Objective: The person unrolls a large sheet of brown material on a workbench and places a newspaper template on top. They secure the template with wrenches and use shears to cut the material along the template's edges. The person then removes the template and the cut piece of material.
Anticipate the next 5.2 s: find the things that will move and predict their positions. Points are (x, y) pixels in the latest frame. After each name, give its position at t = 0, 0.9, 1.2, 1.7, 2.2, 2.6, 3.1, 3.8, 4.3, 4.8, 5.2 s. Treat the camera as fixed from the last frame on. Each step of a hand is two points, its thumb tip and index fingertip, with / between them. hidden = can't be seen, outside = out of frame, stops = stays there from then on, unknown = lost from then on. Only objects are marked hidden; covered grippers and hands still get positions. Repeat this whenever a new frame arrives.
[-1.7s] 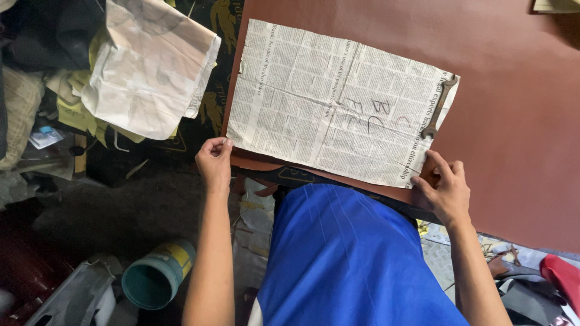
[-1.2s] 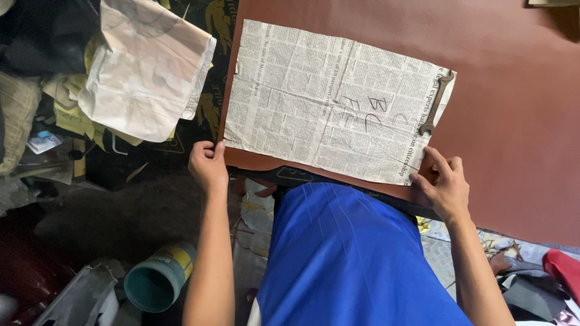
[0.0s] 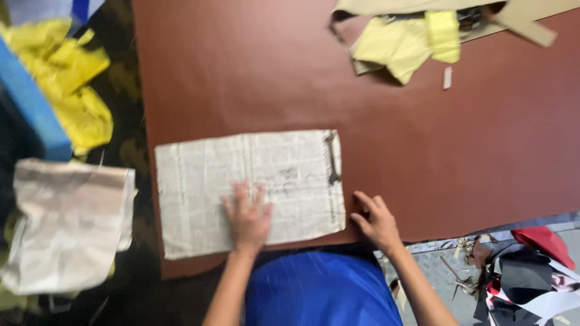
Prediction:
long silver combination wrench: hidden hidden hidden hidden hidden (240, 151) (166, 164) (147, 154) (145, 155) (146, 156) (159, 155)
left hand: (270, 207)/(261, 185) (277, 204)/(260, 191) (292, 246)/(273, 238) (275, 261)/(259, 256) (220, 235)/(212, 227) (197, 190)/(167, 168) (199, 189)/(195, 171) (203, 189)/(203, 172) stops
right hand: (354, 215)/(358, 192) (485, 43)/(485, 29) unknown

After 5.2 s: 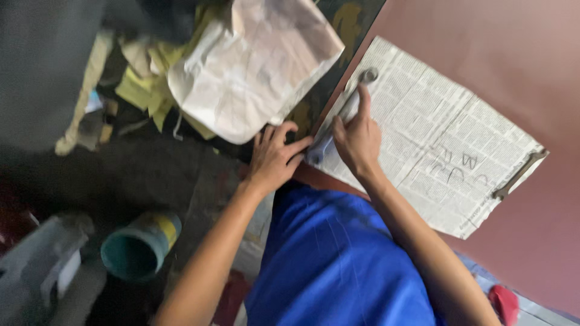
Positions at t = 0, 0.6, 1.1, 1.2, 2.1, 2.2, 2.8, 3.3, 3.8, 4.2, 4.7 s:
long silver combination wrench: (343, 116) (325, 131) stops
shiny silver ratchet wrench: hidden hidden hidden hidden outside outside outside outside (545, 139) (450, 117) (420, 92)
left hand: (301, 158)/(310, 140) (415, 181)/(428, 155) (461, 170)/(472, 147) (467, 165)/(478, 142) (499, 151)/(512, 131) (497, 152)/(509, 131) (503, 148)/(528, 128) (450, 164)/(453, 144) (389, 140)/(387, 118) (384, 151)/(386, 130) (383, 158)/(385, 136)
right hand: (339, 121)/(366, 87) (452, 183)/(469, 166) (529, 181)/(538, 171) (549, 171)/(559, 162) outside outside outside outside (471, 123)/(465, 115) (406, 114)/(401, 104) (391, 97)/(388, 86)

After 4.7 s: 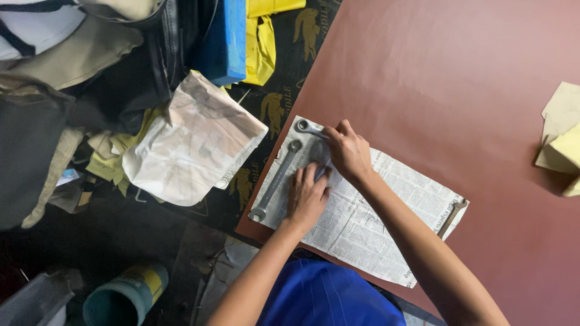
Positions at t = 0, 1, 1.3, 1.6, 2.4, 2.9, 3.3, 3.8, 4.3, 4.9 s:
shiny silver ratchet wrench: (328, 137) (349, 112) stops
large black shears: outside outside outside outside hidden hidden (523, 203) (440, 281) (448, 287) (449, 274)
left hand: (330, 190)/(330, 171) (395, 225)/(406, 209) (399, 227)/(410, 219) (401, 249)/(415, 242) (413, 219)/(431, 204) (415, 218)/(430, 209) (419, 224)/(431, 213) (424, 223)/(440, 210) (419, 227)/(439, 215) (424, 227)/(444, 214)
right hand: (328, 139)/(324, 130) (429, 243)/(433, 229) (425, 243)/(427, 229) (484, 223)/(488, 216) outside outside (523, 238)/(517, 248) (437, 322)/(427, 304) (441, 325)/(430, 307) (440, 311)/(431, 293)

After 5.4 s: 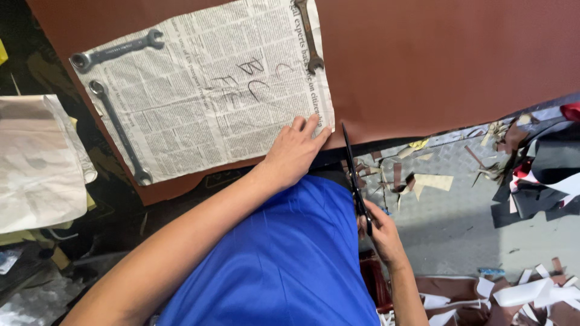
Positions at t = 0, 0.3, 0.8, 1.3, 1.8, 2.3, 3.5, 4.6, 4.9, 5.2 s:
large black shears: (354, 181) (354, 179) (352, 170) (349, 156) (345, 146) (343, 131) (336, 110) (335, 85) (335, 90) (340, 132)
left hand: (308, 151)/(327, 127) (309, 154)/(327, 129) (308, 154)/(326, 129) (308, 157)/(326, 133) (310, 158)/(326, 133) (310, 160)/(326, 136) (314, 168)/(328, 144) (318, 176)/(332, 154) (323, 177)/(334, 158) (310, 177)/(321, 161)
right hand: (361, 221)/(357, 203) (359, 215)/(356, 199) (358, 206)/(353, 192) (359, 196)/(354, 183) (357, 187)/(353, 171) (353, 174)/(348, 162) (350, 155)/(344, 145) (350, 133)/(345, 125) (360, 142)/(351, 132) (367, 174)/(360, 158)

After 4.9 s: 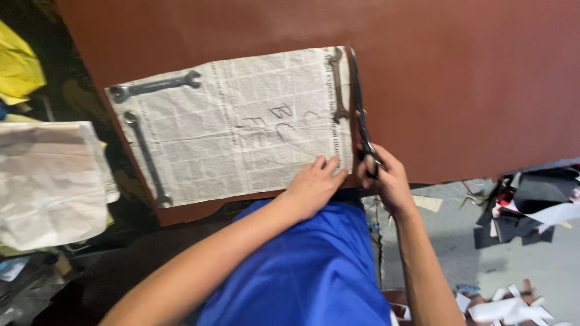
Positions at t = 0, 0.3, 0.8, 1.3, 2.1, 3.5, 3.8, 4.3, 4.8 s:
large black shears: (361, 113) (370, 147) (373, 191) (344, 182) (338, 174) (304, 168) (294, 168) (274, 170) (259, 168)
left hand: (332, 188)/(343, 171) (320, 188)/(331, 173) (277, 193)/(279, 188) (283, 182)/(289, 179) (289, 181)/(294, 181) (297, 178)/(301, 181) (299, 178)/(302, 181) stops
right hand: (371, 159)/(361, 149) (374, 189)/(367, 173) (400, 219)/(388, 210) (383, 202)/(367, 189) (373, 188)/(359, 178) (338, 181)/(328, 170) (326, 182)/(317, 171) (303, 184)/(294, 173) (285, 181)/(282, 170)

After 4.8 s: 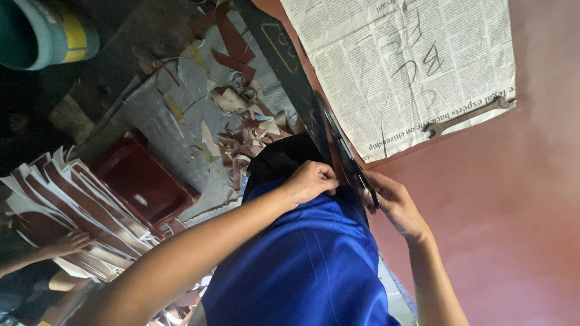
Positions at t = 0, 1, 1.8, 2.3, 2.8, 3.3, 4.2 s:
large black shears: (345, 150) (334, 123) (326, 110) (324, 106) (320, 96) (310, 76) (295, 44)
thin brown offcut strip: (333, 158) (331, 154) (330, 158) (332, 148) (314, 116) (312, 116) (305, 103)
left hand: (337, 184)/(337, 185) (336, 194)/(339, 193) (336, 204)/(337, 196) (308, 107)/(307, 108) (287, 47)/(290, 52) (289, 49)/(293, 56) (289, 53)/(293, 60)
right hand: (362, 190)/(355, 172) (352, 165)/(344, 150) (344, 150)/(337, 137) (344, 145)/(337, 133) (338, 135)/(332, 125) (331, 119)/(325, 110) (317, 91)/(312, 80)

